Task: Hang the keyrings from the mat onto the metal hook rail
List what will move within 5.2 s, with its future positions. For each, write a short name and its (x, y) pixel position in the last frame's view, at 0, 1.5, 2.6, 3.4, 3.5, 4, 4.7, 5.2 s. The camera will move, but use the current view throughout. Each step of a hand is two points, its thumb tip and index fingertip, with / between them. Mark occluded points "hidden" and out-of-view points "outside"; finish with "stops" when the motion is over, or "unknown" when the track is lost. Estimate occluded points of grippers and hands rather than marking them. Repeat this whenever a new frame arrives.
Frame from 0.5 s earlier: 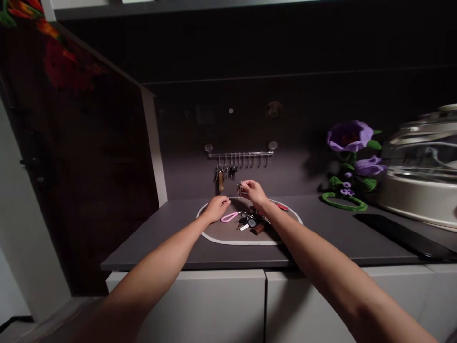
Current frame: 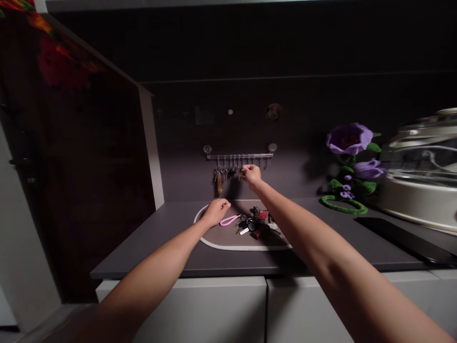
keyring with pink loop strap: (230, 220) (230, 220) (238, 217) (238, 215) (237, 214) (234, 213) (237, 214) (242, 209)
left hand: (229, 204)/(230, 209) (229, 204)/(228, 210) (244, 216)/(244, 216) (236, 203)/(237, 207) (235, 202)/(236, 205) (234, 195)/(234, 197) (240, 197)/(238, 198) (238, 199)/(238, 203)

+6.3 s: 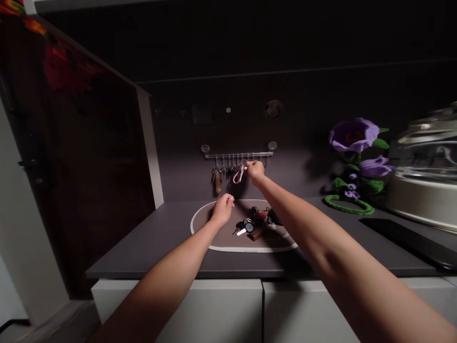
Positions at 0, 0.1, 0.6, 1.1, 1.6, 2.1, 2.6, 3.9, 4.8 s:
keyring with brown tag and round fob: (249, 228) (249, 228) (249, 228) (249, 228) (249, 228) (249, 228) (249, 228) (246, 222) (241, 220)
left hand: (232, 198)/(234, 202) (232, 198)/(234, 202) (231, 197)/(233, 202) (233, 199)/(235, 202) (240, 203)/(238, 206) (245, 209)/(241, 211) (249, 215)/(247, 215) (243, 212)/(240, 212) (234, 203)/(233, 202)
right hand: (245, 160)/(243, 165) (246, 160)/(243, 165) (248, 167)/(246, 169) (246, 169)/(244, 169) (247, 173)/(246, 170) (252, 181)/(250, 178) (258, 200)/(255, 197) (258, 212)/(253, 210) (245, 215)/(240, 211)

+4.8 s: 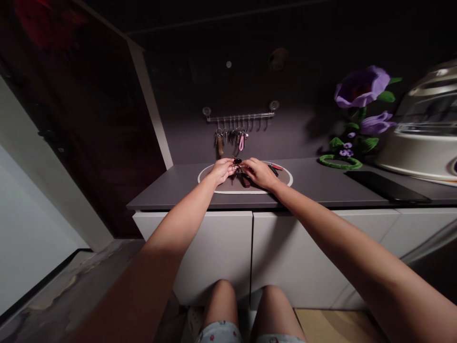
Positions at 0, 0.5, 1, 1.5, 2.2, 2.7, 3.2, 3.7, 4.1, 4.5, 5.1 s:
keyring with brown tag and round fob: (241, 173) (243, 175) (246, 174) (245, 172) (246, 171) (253, 155) (251, 137) (251, 140) stops
left hand: (235, 161)/(234, 160) (238, 163)/(238, 161) (243, 163)/(243, 159) (245, 162)/(243, 163) (245, 157)/(244, 158) (243, 158)/(241, 163) (239, 160)/(238, 164) (238, 161)/(238, 164) (237, 163)/(238, 164) (239, 165)/(239, 166) (249, 171)/(247, 171)
right hand: (244, 169)/(240, 166) (244, 168)/(239, 166) (247, 166)/(242, 165) (249, 163)/(245, 163) (248, 161)/(246, 162) (255, 141)/(255, 144) (254, 123)/(251, 127) (254, 129)/(253, 132) (253, 133)/(253, 132) (256, 140)/(256, 136) (261, 163)/(257, 161)

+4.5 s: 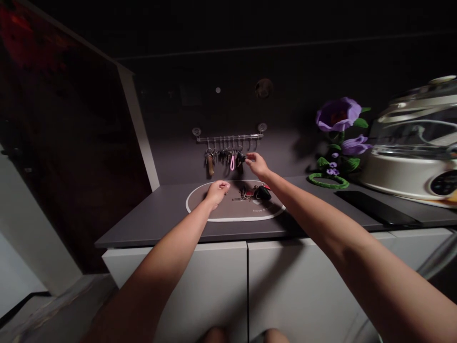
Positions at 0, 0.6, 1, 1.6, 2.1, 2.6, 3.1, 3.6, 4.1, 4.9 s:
small keyring with dark keys: (244, 192) (244, 192) (244, 192) (237, 191) (233, 187) (235, 185) (237, 187) (246, 188) (254, 182) (250, 156)
left hand: (230, 186)/(229, 187) (240, 193)/(238, 192) (243, 201)/(240, 200) (231, 182)/(232, 187) (224, 175)/(224, 178) (223, 174)/(227, 176) (222, 173)/(224, 176) (231, 179)/(232, 183) (242, 189)/(241, 193) (237, 185)/(237, 189)
right hand: (246, 160)/(246, 155) (252, 183)/(248, 181) (253, 189)/(249, 189) (249, 190)/(246, 191) (243, 191)/(241, 189) (241, 189)/(239, 185) (241, 186)/(241, 189) (249, 177)/(249, 180) (255, 171)/(256, 175) (249, 145)/(249, 148)

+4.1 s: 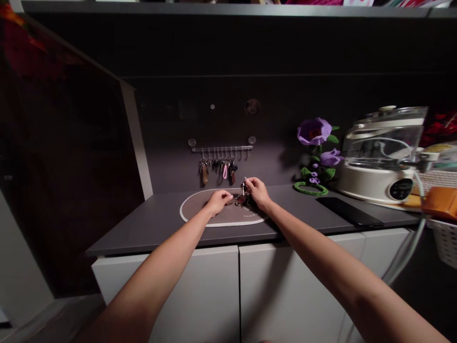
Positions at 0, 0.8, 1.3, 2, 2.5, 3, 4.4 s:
small keyring with dark keys: (244, 190) (241, 166) (238, 163) (238, 166) stops
left hand: (234, 196)/(232, 199) (229, 192)/(229, 196) (228, 191)/(227, 196) (227, 192)/(227, 196) (228, 196)/(226, 193) (232, 199)/(229, 194) (242, 191)/(242, 193)
right hand: (245, 179)/(246, 183) (239, 156)/(240, 158) (239, 153)/(238, 155) (240, 160)/(238, 160) unknown

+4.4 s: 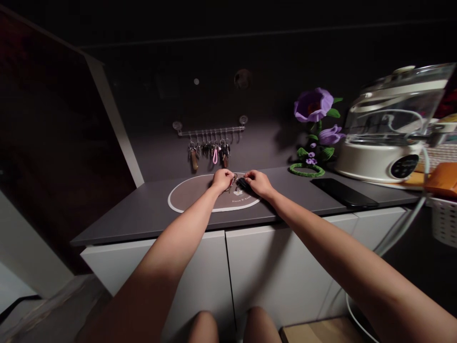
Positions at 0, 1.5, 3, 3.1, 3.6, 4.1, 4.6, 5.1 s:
keyring with large black fob and red strap: (239, 183) (238, 179) (234, 151) (234, 151) (234, 153) stops
left hand: (233, 175)/(234, 177) (238, 162)/(237, 163) (217, 160)/(220, 162) (217, 160)/(220, 162) (218, 159)/(221, 162) (225, 163)/(226, 164) (230, 168)/(230, 167) (237, 177)/(238, 177)
right hand: (246, 179)/(244, 178) (242, 167)/(241, 169) (237, 136)/(237, 139) (237, 135)/(237, 138) (237, 137)/(237, 140) (239, 142)/(238, 143) (243, 153)/(243, 152) (249, 174)/(249, 176)

